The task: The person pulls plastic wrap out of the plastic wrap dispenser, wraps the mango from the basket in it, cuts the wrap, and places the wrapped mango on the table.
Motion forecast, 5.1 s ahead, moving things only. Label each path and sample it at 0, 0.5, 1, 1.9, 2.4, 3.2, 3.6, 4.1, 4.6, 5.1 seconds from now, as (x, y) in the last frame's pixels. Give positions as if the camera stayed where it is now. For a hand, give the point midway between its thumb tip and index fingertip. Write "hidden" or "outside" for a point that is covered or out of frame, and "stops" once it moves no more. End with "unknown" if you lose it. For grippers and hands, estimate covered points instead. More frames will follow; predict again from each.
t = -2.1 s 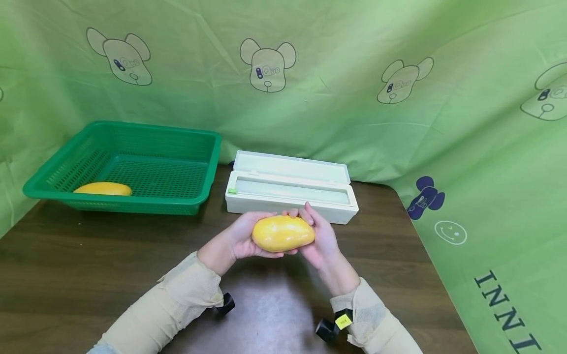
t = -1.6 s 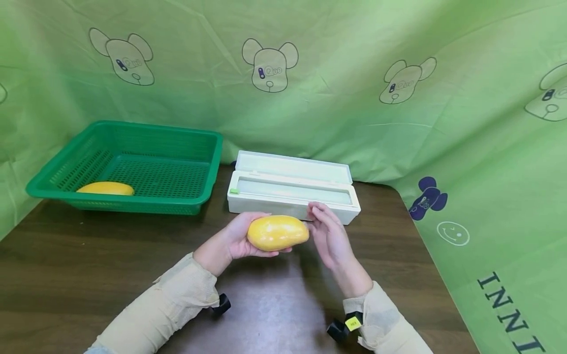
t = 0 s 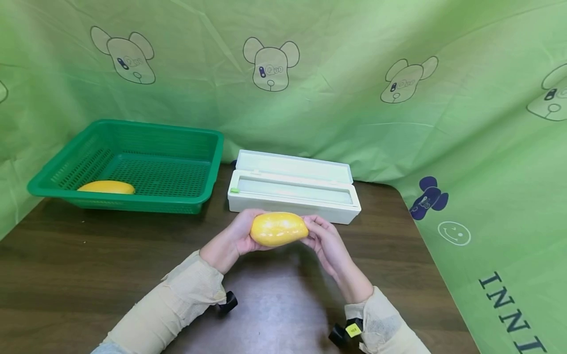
yellow mango: (279, 229) (277, 229) (289, 222) (288, 222) (294, 226) (354, 237) (374, 240) stops
left hand: (281, 217) (281, 214) (269, 213) (270, 215) (266, 212) (259, 203) stops
right hand: (310, 224) (304, 225) (312, 221) (311, 225) (318, 228) (382, 246) (396, 249) stops

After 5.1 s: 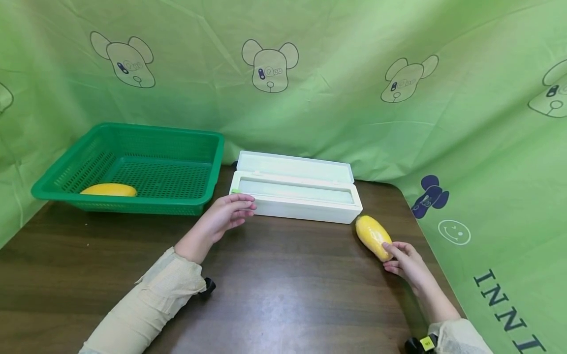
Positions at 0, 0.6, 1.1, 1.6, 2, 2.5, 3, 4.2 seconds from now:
clear plastic wrap sheet: hidden hidden hidden hidden hidden (297, 197) (298, 192) (302, 181)
left hand: (258, 204) (256, 204) (259, 201) (253, 188) (250, 191) (251, 191) (251, 185) (247, 165)
right hand: (395, 248) (398, 245) (403, 234) (359, 200) (351, 202) (356, 203) (359, 198) (378, 180)

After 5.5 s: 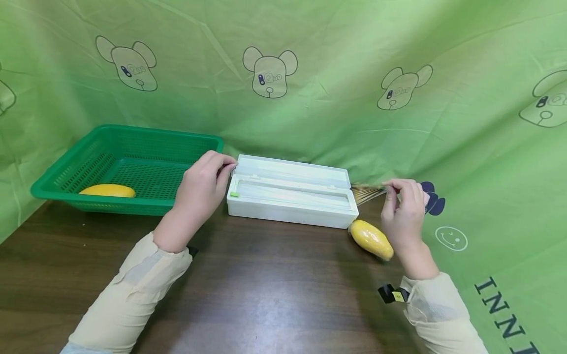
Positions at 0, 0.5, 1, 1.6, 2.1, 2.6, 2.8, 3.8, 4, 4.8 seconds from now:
clear plastic wrap sheet: (304, 185) (305, 196) (301, 224) (290, 249) (288, 249) (287, 249) (287, 248) (287, 253) stops
left hand: (239, 165) (236, 177) (231, 239) (228, 278) (227, 279) (229, 281) (229, 281) (154, 195) (140, 184) (124, 188)
right hand: (396, 184) (407, 194) (402, 248) (358, 293) (352, 295) (349, 292) (349, 293) stops

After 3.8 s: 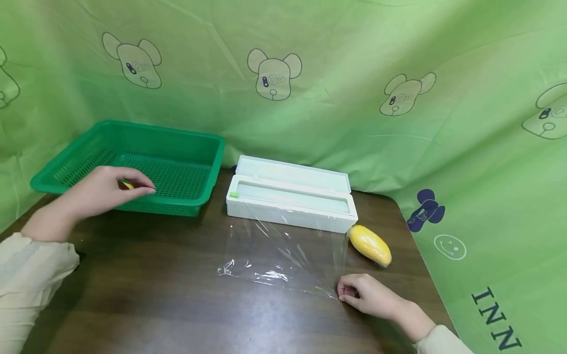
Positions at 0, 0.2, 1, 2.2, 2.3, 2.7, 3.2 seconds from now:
yellow mango: (127, 185) (127, 185) (118, 185) hidden hidden (127, 158) (184, 158)
left hand: (154, 193) (140, 182) (125, 185) unknown

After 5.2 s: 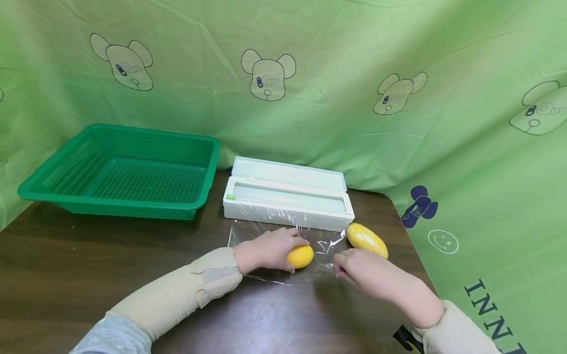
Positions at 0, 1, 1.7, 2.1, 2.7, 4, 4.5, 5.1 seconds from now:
yellow mango: (297, 257) (290, 252) (289, 252) (288, 252) (287, 250) (290, 241) (292, 234) (292, 232)
clear plastic wrap sheet: (285, 246) (275, 266) (272, 245) (277, 236) (290, 233) (290, 227) (291, 221) (289, 219)
left hand: (308, 260) (294, 255) (230, 272) (245, 251) (283, 237) (286, 233) (289, 220) (291, 222)
right hand: (344, 278) (305, 256) (307, 257) (307, 255) (304, 250) (302, 238) (309, 221) (312, 213)

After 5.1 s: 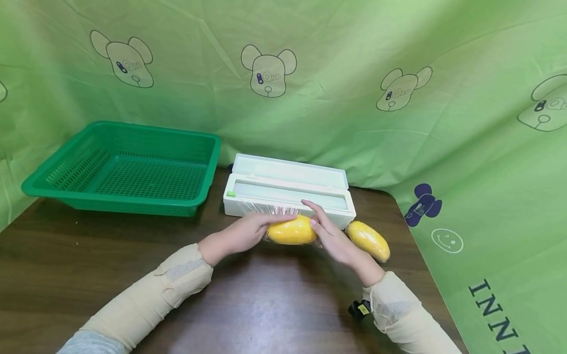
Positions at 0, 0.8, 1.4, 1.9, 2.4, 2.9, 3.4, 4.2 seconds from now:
left hand: (290, 221) (296, 229) (294, 223) (287, 224) (289, 219) (281, 219) (281, 224) (279, 227)
right hand: (312, 211) (311, 217) (301, 224) (300, 223) (303, 221) (303, 225) (302, 228) (301, 230)

